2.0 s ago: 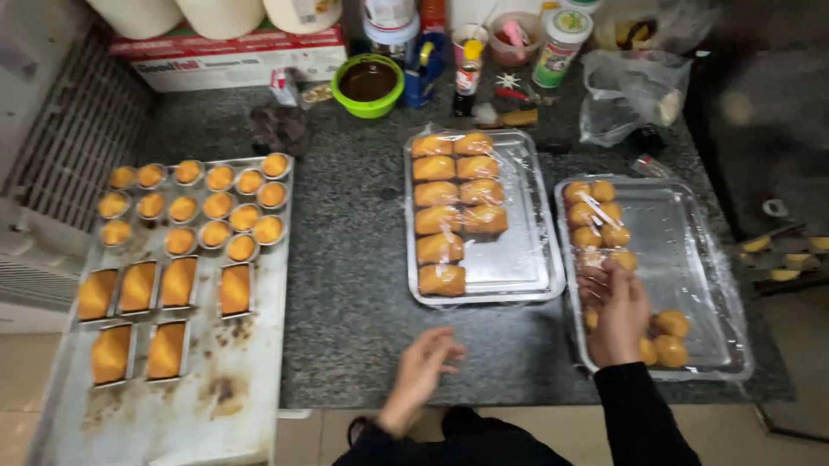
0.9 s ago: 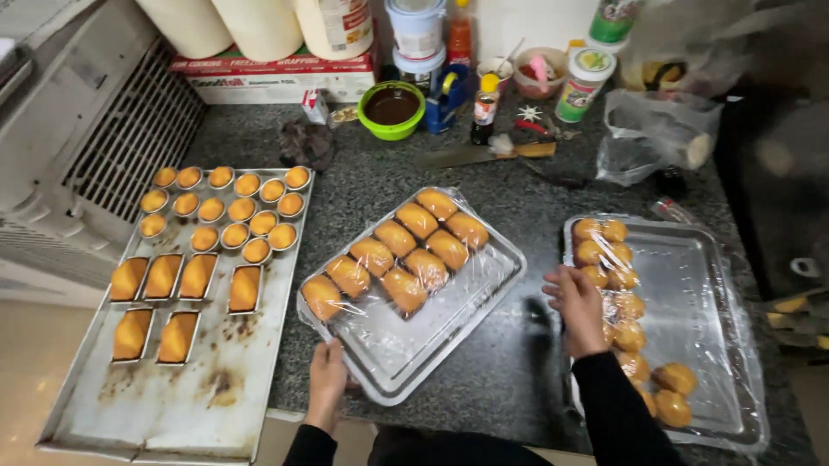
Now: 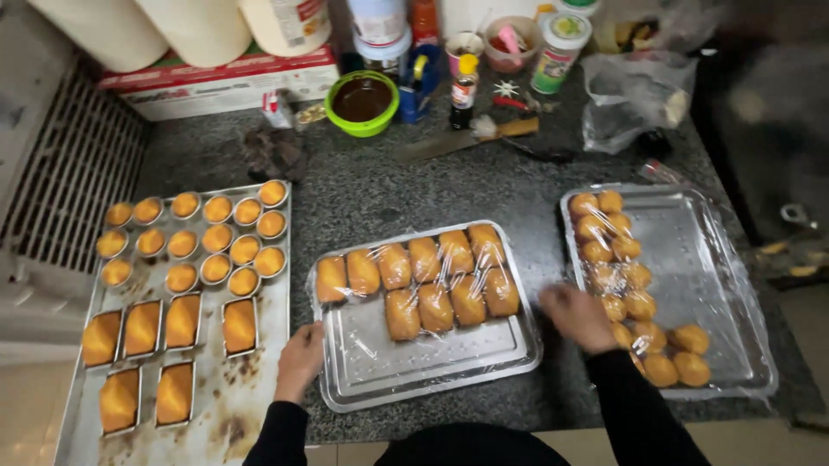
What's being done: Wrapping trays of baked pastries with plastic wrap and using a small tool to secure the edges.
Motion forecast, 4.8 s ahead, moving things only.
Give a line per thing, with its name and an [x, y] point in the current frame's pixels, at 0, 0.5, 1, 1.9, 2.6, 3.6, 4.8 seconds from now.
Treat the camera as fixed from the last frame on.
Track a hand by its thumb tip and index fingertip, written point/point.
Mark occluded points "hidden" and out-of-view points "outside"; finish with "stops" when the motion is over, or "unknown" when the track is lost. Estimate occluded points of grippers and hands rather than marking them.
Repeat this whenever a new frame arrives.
left hand: [319, 323]/[322, 330] [316, 334]/[319, 334] [316, 332]/[317, 334] [322, 331]/[313, 331] [325, 330]/[316, 334] [312, 383]/[318, 385] [325, 423]/[337, 432]
right hand: [541, 295]/[546, 292] [512, 227]/[513, 249] [513, 239]/[508, 235] [510, 245]/[506, 244] [511, 239]/[508, 244] [551, 350]/[551, 349] [563, 354]/[560, 370]

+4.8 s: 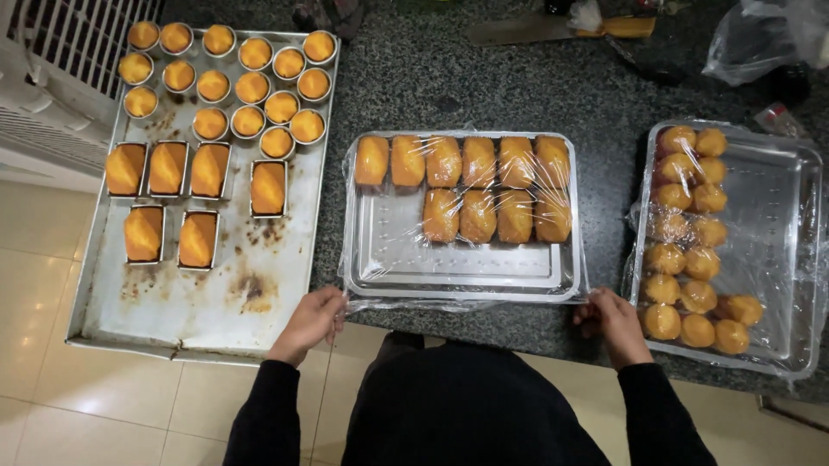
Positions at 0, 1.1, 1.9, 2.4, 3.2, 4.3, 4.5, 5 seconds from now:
sheet of clear plastic wrap: [462, 220] [463, 147] stops
small metal loaf tin: [197, 241] [197, 241] [197, 241] [203, 228] [389, 240] [427, 239] stops
small golden loaf cake: [197, 238] [197, 238] [197, 238] [202, 225] [367, 240] [407, 241] stops
left hand: [340, 301]/[350, 312] [347, 116]/[349, 118] [274, 210]/[241, 196] [236, 234]/[170, 201] [391, 262]/[362, 207] [407, 237]/[403, 217] stops
right hand: [591, 292]/[583, 307] [597, 116]/[582, 128] [595, 158]/[595, 168] [497, 199]/[491, 204] [380, 232]/[388, 216] [417, 221]/[425, 216] stops

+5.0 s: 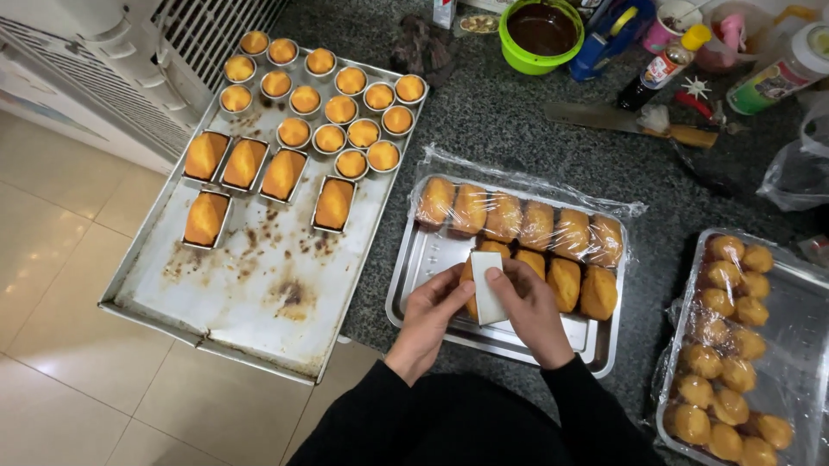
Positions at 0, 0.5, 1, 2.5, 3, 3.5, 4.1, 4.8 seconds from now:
small metal loaf tin: [490, 287] [492, 287] [497, 280] [547, 277] [533, 268] [478, 150] [498, 123] [489, 127]
small golden loaf cake: [470, 285] [471, 282] [472, 273] [459, 260] stops
small golden loaf cake: [205, 217] [205, 217] [205, 217] [205, 217] [205, 217] [205, 217] [205, 217] [215, 204]
left hand: [476, 282]/[468, 261] [479, 281]/[469, 260] [492, 298]/[468, 257] [464, 291]/[445, 231] [477, 286]/[443, 231] [489, 180]/[470, 103] [479, 139]/[508, 81] [237, 217]/[187, 179]
right hand: [486, 268]/[487, 264] [491, 269]/[495, 260] [500, 264]/[501, 253] [564, 264]/[551, 265] [546, 252]/[543, 251] [551, 220]/[540, 206] [564, 229]/[553, 222] [471, 247]/[461, 246]

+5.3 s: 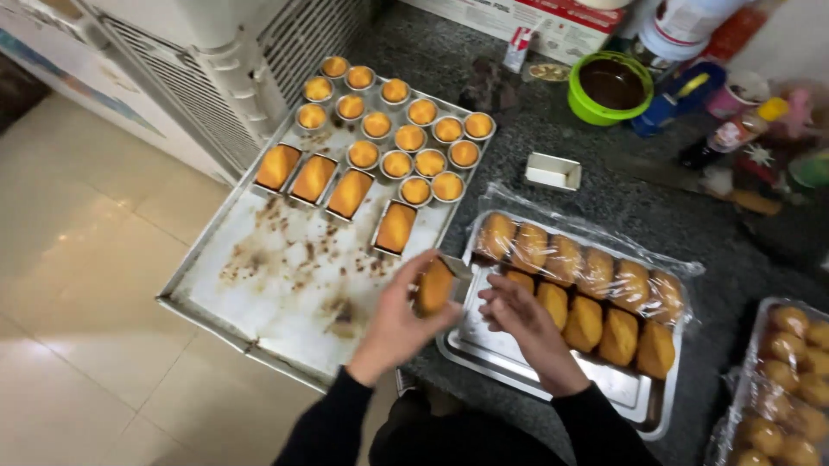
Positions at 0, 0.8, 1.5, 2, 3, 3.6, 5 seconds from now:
small metal loaf tin: [447, 283] [542, 333] [579, 317] [583, 318] [580, 318] [576, 269] [561, 170]
small golden loaf cake: [434, 286] [517, 329] [478, 291] [476, 287] [484, 284] stops
left hand: [461, 310]/[439, 251] [519, 322]/[506, 295] [488, 310]/[458, 255] [467, 332]/[449, 282] [477, 317]/[458, 262] [588, 298]/[561, 221] [410, 237]/[379, 191]
right hand: [496, 304]/[487, 280] [539, 312]/[534, 304] [592, 301]/[581, 303] [595, 299]/[580, 303] [592, 300]/[576, 302] [590, 275]/[584, 254] [563, 297]/[545, 286]

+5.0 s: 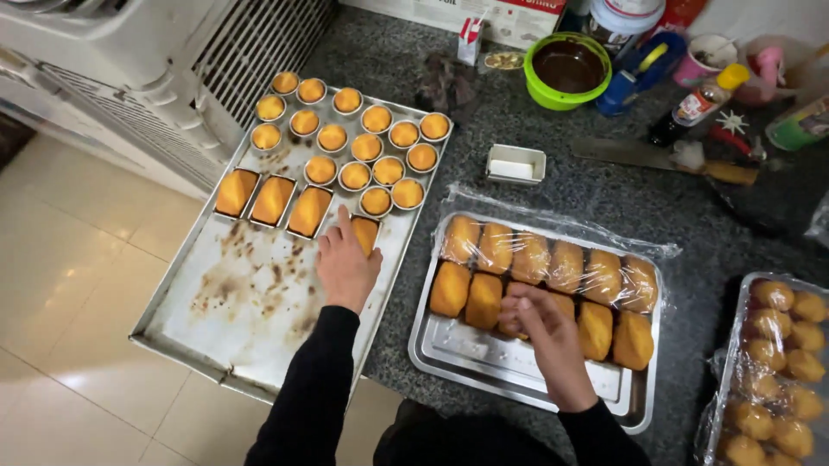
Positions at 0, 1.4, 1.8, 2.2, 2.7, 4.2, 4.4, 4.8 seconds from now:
small metal loaf tin: [363, 236] [510, 349] [522, 352] [524, 369] [509, 363] [527, 163] [517, 160] [517, 160]
small golden loaf cake: [364, 233] [485, 346] [477, 353] [470, 357] [452, 345] [446, 341] stops
left hand: [378, 250]/[339, 208] [488, 343]/[480, 314] [482, 368]/[467, 316] [455, 360]/[492, 332] [425, 367]/[418, 326] [513, 178]/[545, 130] [505, 182]/[516, 129] [334, 212]/[299, 177]
right hand: [523, 302]/[508, 291] [503, 331]/[511, 317] [520, 331]/[522, 319] [542, 346]/[519, 341] [526, 339]/[501, 340] [596, 287]/[587, 272] [582, 287]/[573, 272] [549, 284]/[538, 269]

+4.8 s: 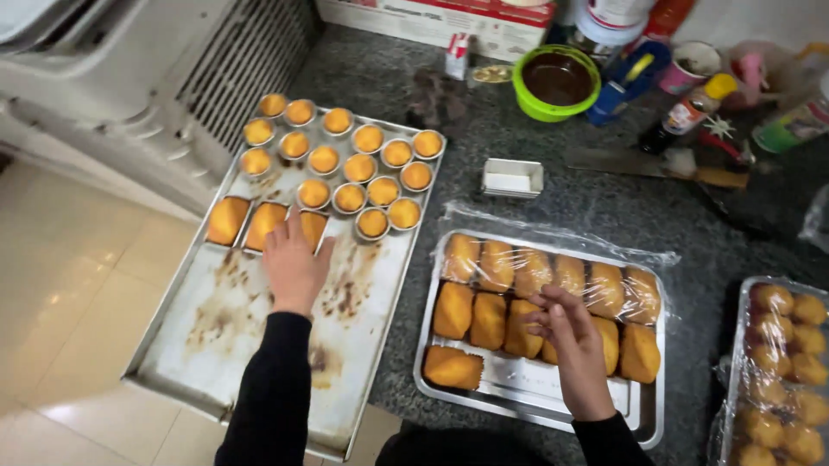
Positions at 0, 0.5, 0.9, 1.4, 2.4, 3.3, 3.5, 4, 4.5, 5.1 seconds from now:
small metal loaf tin: [310, 230] [327, 249] [404, 304] [558, 393] [573, 404] [593, 411] [585, 405] [568, 404] [564, 400] [581, 379]
small golden loaf cake: [311, 228] [328, 247] [391, 307] [537, 395] [556, 403] [551, 401] [518, 390] stops
left hand: [330, 239]/[293, 206] [340, 262]/[314, 217] [421, 322]/[379, 263] [548, 375]/[538, 338] [556, 390]/[549, 364] [517, 408]/[570, 388] [501, 439]/[500, 411] [495, 428]/[490, 395] [489, 424]/[489, 394] [589, 432]/[548, 348]
right hand: [555, 309]/[543, 292] [548, 320]/[533, 300] [514, 346]/[499, 323] [561, 367]/[552, 353] [584, 381]/[578, 379] [630, 398]/[601, 390] [620, 397]/[589, 380] [602, 390]/[571, 371] [596, 386]/[570, 369] [616, 369]/[580, 348]

